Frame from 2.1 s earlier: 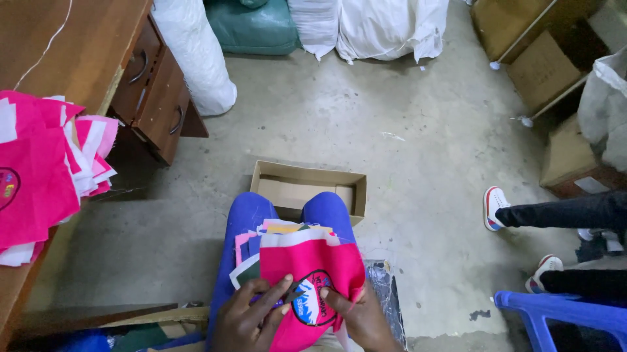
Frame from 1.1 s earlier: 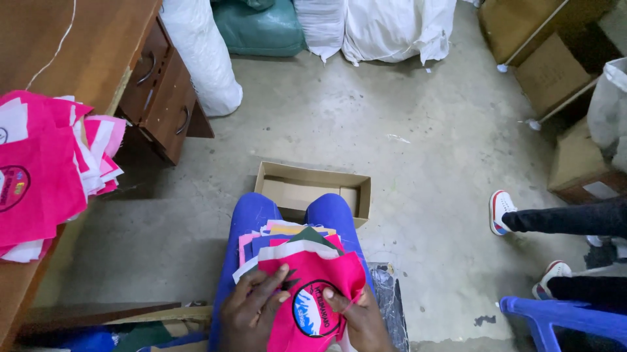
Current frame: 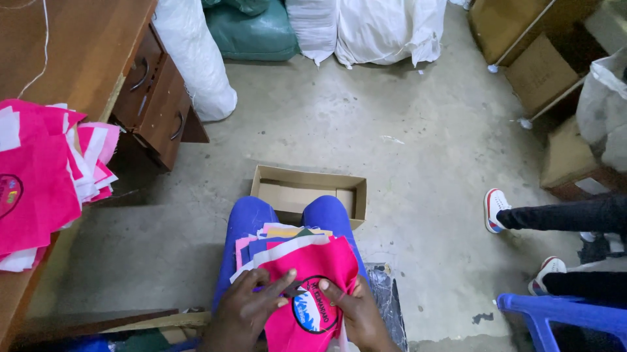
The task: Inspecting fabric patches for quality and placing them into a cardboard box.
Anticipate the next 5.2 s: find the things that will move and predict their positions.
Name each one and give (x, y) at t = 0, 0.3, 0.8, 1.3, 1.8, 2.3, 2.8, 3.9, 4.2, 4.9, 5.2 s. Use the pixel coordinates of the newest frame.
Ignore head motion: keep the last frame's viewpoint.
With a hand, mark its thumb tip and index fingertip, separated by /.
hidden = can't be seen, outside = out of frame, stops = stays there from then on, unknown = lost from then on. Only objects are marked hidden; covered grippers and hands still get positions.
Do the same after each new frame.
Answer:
purple thread snips: (284, 291) (286, 296) (285, 294) (280, 289) (282, 290) (283, 290) (286, 293) (284, 290) (285, 287) (286, 294) (298, 296)
left hand: (281, 304)/(293, 274) (285, 307)/(296, 284) (282, 302)/(293, 282) (278, 300)/(297, 288) (282, 299)/(295, 287) (285, 303)/(297, 286) (283, 305)/(293, 281) (286, 300)/(293, 281) (286, 296)/(294, 278) (292, 309)/(290, 284) (298, 308)/(293, 285)
right hand: (323, 283)/(320, 269) (324, 284)/(322, 274) (324, 285)/(319, 272) (323, 290)/(319, 278) (320, 291)/(316, 278) (321, 293)/(318, 278) (326, 290)/(318, 281) (324, 292)/(319, 278) (323, 291)/(317, 275) (331, 282)/(327, 274) (340, 278)/(334, 268)

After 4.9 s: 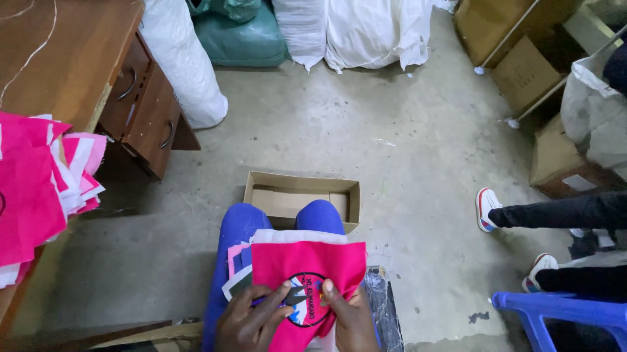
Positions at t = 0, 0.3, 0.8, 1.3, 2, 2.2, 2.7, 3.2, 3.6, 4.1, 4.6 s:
pink embroidered fabric patch: (309, 288) (311, 287) (311, 287) (313, 288) (312, 287) (311, 288) (314, 286) (306, 287) (308, 281) (306, 287) (297, 283)
purple thread snips: (282, 299) (294, 300) (293, 298) (294, 300) (295, 302) (294, 301) (292, 302) (299, 303) (302, 305) (304, 304) (293, 273)
left hand: (288, 314)/(286, 288) (294, 312)/(289, 289) (297, 312)/(289, 289) (298, 313)/(289, 291) (299, 316)/(290, 292) (295, 312)/(289, 291) (296, 315)/(287, 292) (304, 316)/(293, 291) (304, 318)/(295, 294) (300, 313)/(299, 293) (295, 274)/(308, 249)
right hand: (327, 285)/(323, 278) (335, 281)/(330, 271) (333, 281)/(327, 273) (335, 284)/(334, 277) (335, 281)/(329, 274) (332, 283)/(330, 272) (336, 282)/(334, 269) (327, 285)/(320, 274) (334, 277)/(320, 271) (328, 280)/(318, 277) (329, 265)/(320, 261)

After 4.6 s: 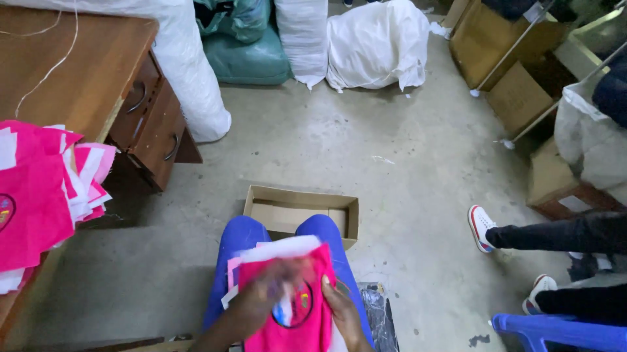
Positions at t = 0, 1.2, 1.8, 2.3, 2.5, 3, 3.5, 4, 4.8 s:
pink embroidered fabric patch: (291, 298) (296, 287) (295, 266) (290, 269) (299, 264) (305, 254) (306, 271) stops
purple thread snips: (288, 286) (225, 268) (159, 298) (290, 320) (282, 308) (264, 302) (246, 297) (284, 297) (292, 293)
left hand: (290, 288)/(303, 263) (248, 271)/(249, 252) (167, 275)/(170, 257) (287, 315)/(297, 300) (294, 306)/(296, 299) (293, 325)/(306, 306) (270, 294)/(247, 257) (284, 308)/(280, 279) (293, 306)/(286, 277)
right hand: (323, 280)/(314, 276) (371, 264)/(316, 249) (326, 282)/(325, 266) (320, 287)/(319, 273) (326, 282)/(324, 266) (335, 274)/(332, 259) (338, 276)/(332, 254) (331, 278)/(332, 260) (318, 286)/(317, 267)

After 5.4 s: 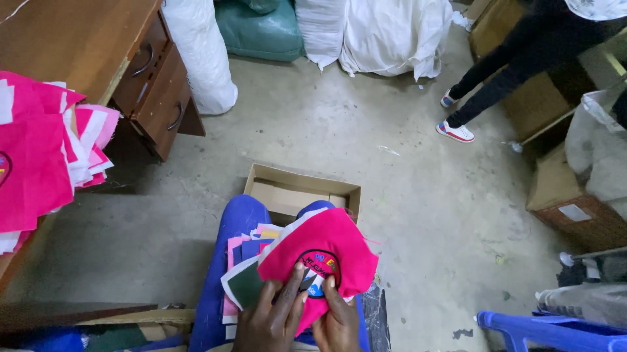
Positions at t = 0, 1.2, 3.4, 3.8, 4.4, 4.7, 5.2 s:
pink embroidered fabric patch: (318, 264) (320, 266) hidden (373, 279) (306, 272) (308, 271) (311, 271)
purple thread snips: (304, 286) (304, 286) (174, 213) outside stops
purple lighter: hidden hidden (153, 202) (48, 223) (275, 293) (278, 290) (284, 289)
left hand: (303, 300)/(300, 268) (302, 298)/(295, 272) (186, 222)/(179, 207) (42, 254)/(42, 251) (272, 275)/(280, 298) (273, 270)/(279, 293) (287, 280)/(286, 297)

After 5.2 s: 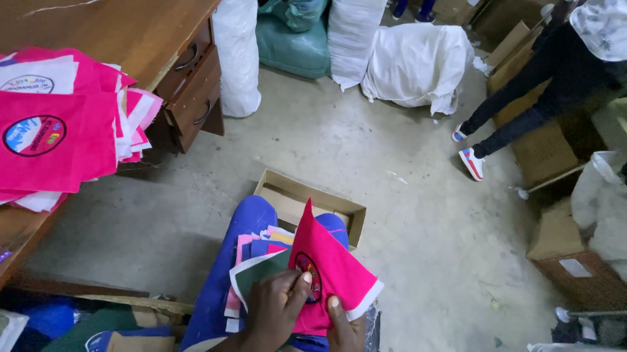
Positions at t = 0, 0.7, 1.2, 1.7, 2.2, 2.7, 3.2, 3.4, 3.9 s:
purple lighter: (302, 286) hidden hidden (294, 281) (297, 285) (293, 298) (294, 297) (292, 296) (287, 290)
left hand: (306, 278)/(302, 295) (294, 260)/(287, 282) (292, 259)/(280, 284) (298, 270)/(291, 294) (301, 274)/(292, 298) (298, 272)/(298, 296) (300, 270)/(298, 295) (298, 267)/(298, 291) (293, 257)/(292, 283)
right hand: (332, 302)/(338, 278) (344, 299)/(345, 273) (349, 296)/(350, 270) (357, 293)/(355, 269) (356, 295)/(358, 271) (350, 306)/(361, 279) stops

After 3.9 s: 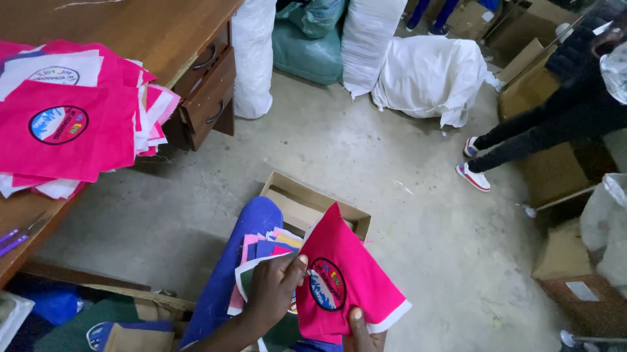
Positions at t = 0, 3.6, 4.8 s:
pink embroidered fabric patch: (337, 280) hidden (314, 312)
purple thread snips: (23, 235) outside (305, 318)
left hand: (302, 258)/(299, 284) outside/(304, 351) (300, 333)/(304, 298)

